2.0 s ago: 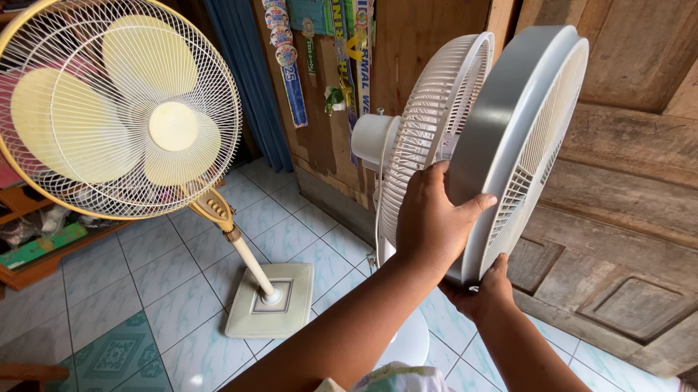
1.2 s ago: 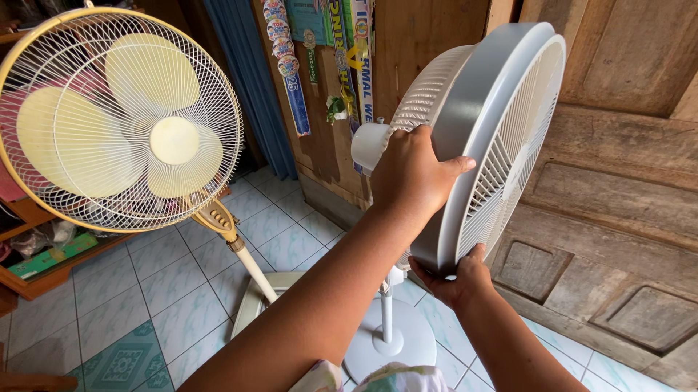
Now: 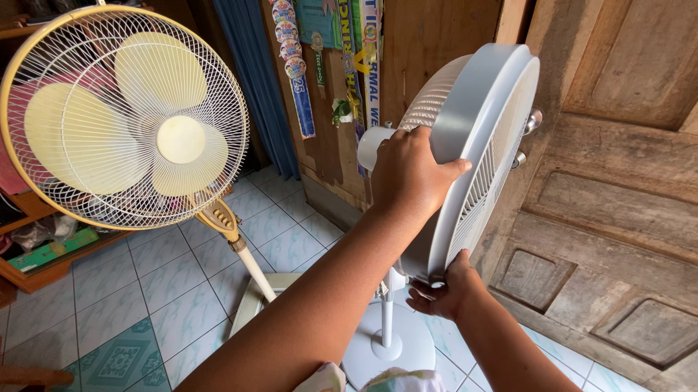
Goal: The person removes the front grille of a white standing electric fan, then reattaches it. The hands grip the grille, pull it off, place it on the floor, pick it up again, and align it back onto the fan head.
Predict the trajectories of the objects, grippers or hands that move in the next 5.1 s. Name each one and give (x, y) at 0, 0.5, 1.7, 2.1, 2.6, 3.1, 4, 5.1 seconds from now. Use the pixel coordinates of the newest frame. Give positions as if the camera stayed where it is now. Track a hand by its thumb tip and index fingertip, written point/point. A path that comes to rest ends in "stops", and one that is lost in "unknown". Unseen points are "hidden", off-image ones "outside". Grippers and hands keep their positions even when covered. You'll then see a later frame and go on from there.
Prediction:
left hand: (468, 167)/(428, 140) (464, 170)/(427, 133) (458, 175)/(417, 139) (463, 165)/(421, 133) (454, 166)/(419, 133) (461, 168)/(424, 133) (458, 167)/(390, 118) (449, 178)/(386, 129)
right hand: (464, 250)/(420, 273) (469, 238)/(428, 252) (468, 239)/(438, 249) (471, 237)/(438, 256) (462, 236)/(440, 252) (461, 236)/(439, 243) (453, 233)/(429, 245) (482, 187)/(457, 190)

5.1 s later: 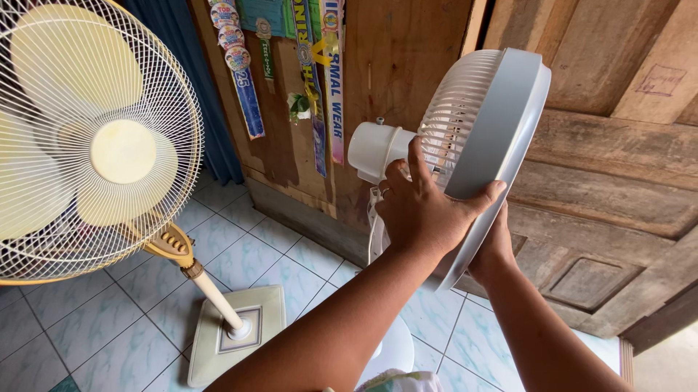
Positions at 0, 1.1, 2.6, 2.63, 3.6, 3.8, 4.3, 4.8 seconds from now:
round front fan grille with grey rim: (493, 163) (497, 174) (508, 168) (507, 169) (495, 167) (495, 169) (510, 170) (510, 174)
left hand: (498, 192)/(412, 140) (454, 99)/(439, 85) (515, 205)/(445, 118) (515, 206)/(444, 119) (439, 153)/(421, 145) (441, 154)/(423, 146) (449, 153)/(427, 142) (457, 144)/(442, 131)
right hand: (506, 192)/(467, 195) (526, 139)/(501, 142) (524, 161)/(484, 161) (526, 163)/(486, 161) (522, 172)/(485, 178) (521, 174)/(488, 182) (559, 151)/(508, 145) (566, 142)/(531, 120)

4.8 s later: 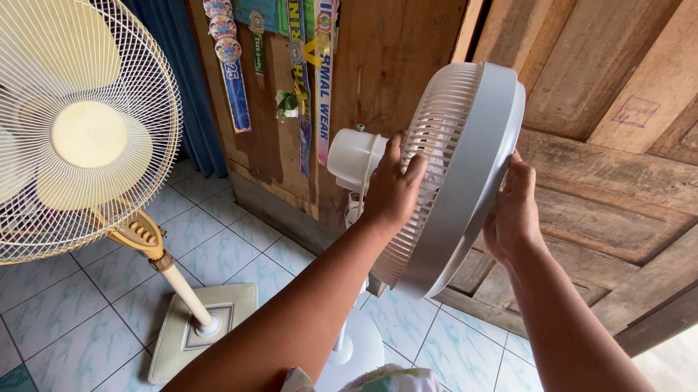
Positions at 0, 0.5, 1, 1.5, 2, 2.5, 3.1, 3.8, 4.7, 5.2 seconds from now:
round front fan grille with grey rim: (471, 185) (474, 179) (482, 183) (474, 176) (477, 178) (471, 181) (481, 177) (488, 176) (477, 171) (482, 168)
left hand: (421, 152)/(411, 137) (509, 167)/(442, 99) (500, 159)/(449, 99) (501, 157)/(456, 100) (485, 170)/(436, 120) (492, 158)/(428, 133) (490, 160)/(437, 135) (495, 164)/(454, 134) (488, 166)/(459, 134) (487, 166)/(453, 138)
right hand: (523, 158)/(496, 134) (521, 162)/(499, 145) (510, 160)/(487, 148) (523, 119)/(507, 115) (510, 94)/(487, 89) (497, 86)/(469, 94) (497, 89)/(474, 94) (487, 83)/(469, 97) (476, 100)/(457, 106) (479, 97)/(464, 97)

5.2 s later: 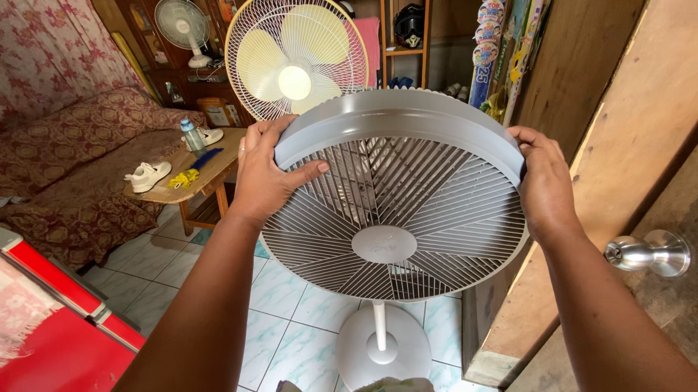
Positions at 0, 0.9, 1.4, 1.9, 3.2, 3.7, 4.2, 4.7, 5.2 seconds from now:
round front fan grille with grey rim: (390, 203) (392, 205) (392, 206) (392, 201) (398, 199) (395, 202) (394, 202) (400, 194) (400, 181)
left hand: (331, 174)/(296, 122) (330, 176)/(295, 122) (328, 175)/(296, 122) (330, 174)/(297, 122) (333, 169)/(299, 119) (313, 188)/(273, 123) (298, 220)/(263, 186) (305, 216)/(266, 183) (316, 205)/(274, 175)
right hand: (531, 146)/(507, 137) (524, 142)/(509, 135) (536, 152)/(523, 159) (534, 157)/(518, 159) (551, 202)/(518, 189) (549, 215)/(515, 204) (556, 229)/(522, 218) (453, 268)/(427, 280) (405, 232)/(406, 242)

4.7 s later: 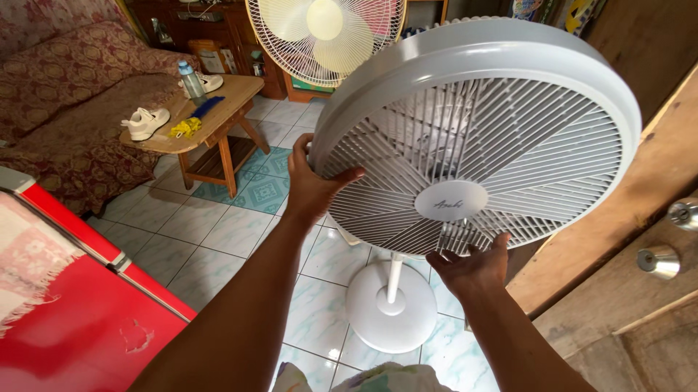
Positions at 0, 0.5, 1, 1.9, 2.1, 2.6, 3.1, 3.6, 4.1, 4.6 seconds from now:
round front fan grille with grey rim: (464, 152) (470, 139) (469, 134) (448, 116) (441, 118) (433, 110) (416, 112) (390, 108) (402, 117) (399, 110)
left hand: (364, 172)/(313, 133) (376, 161)/(321, 125) (379, 157)/(322, 119) (346, 113)/(352, 102) (352, 118)/(358, 102) (346, 105)/(375, 108) (358, 107)/(390, 92) (360, 97)/(403, 97) (365, 105)/(404, 97) (360, 100)/(398, 96)
right hand: (510, 233)/(471, 245) (467, 194)/(456, 205) (437, 161)/(458, 195) (426, 133)/(469, 167) (426, 137)/(463, 166) (425, 137)/(461, 157) (417, 121)/(454, 129) (378, 77)/(425, 93) (405, 97)/(443, 116) (401, 88)/(441, 105)

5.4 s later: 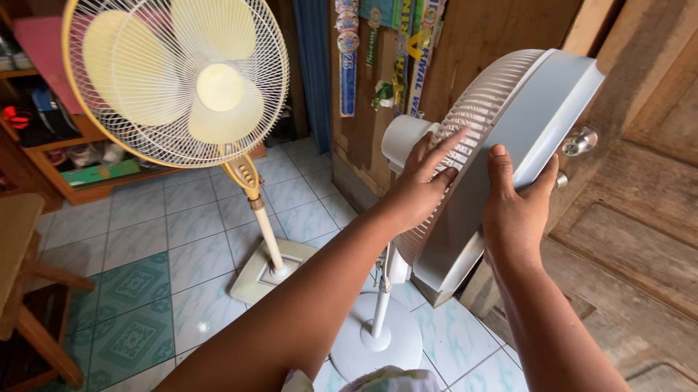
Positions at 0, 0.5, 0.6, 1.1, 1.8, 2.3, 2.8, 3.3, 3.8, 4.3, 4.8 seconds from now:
round front fan grille with grey rim: (507, 174) (523, 173) (524, 172) (527, 165) (522, 169) (527, 177) (525, 179) (538, 180) (541, 181) (550, 178) (541, 174)
left hand: (456, 174)/(458, 127) (507, 151)/(471, 135) (512, 159)/(466, 136) (510, 161)/(468, 126) (551, 136)/(497, 73) (534, 143)/(502, 83) (562, 132)/(544, 64) (571, 126)/(556, 67) (607, 122)/(576, 63) (608, 121)/(577, 63) (602, 118)/(568, 65)
right hand: (499, 148)/(548, 146) (502, 163)/(546, 154) (513, 165)/(540, 153) (534, 161)/(542, 144) (548, 143)/(556, 129) (597, 105)/(588, 95) (591, 97)/(579, 87) (600, 90)/(573, 94) (557, 94)/(535, 113) (558, 98)/(536, 108) (548, 101)/(527, 116)

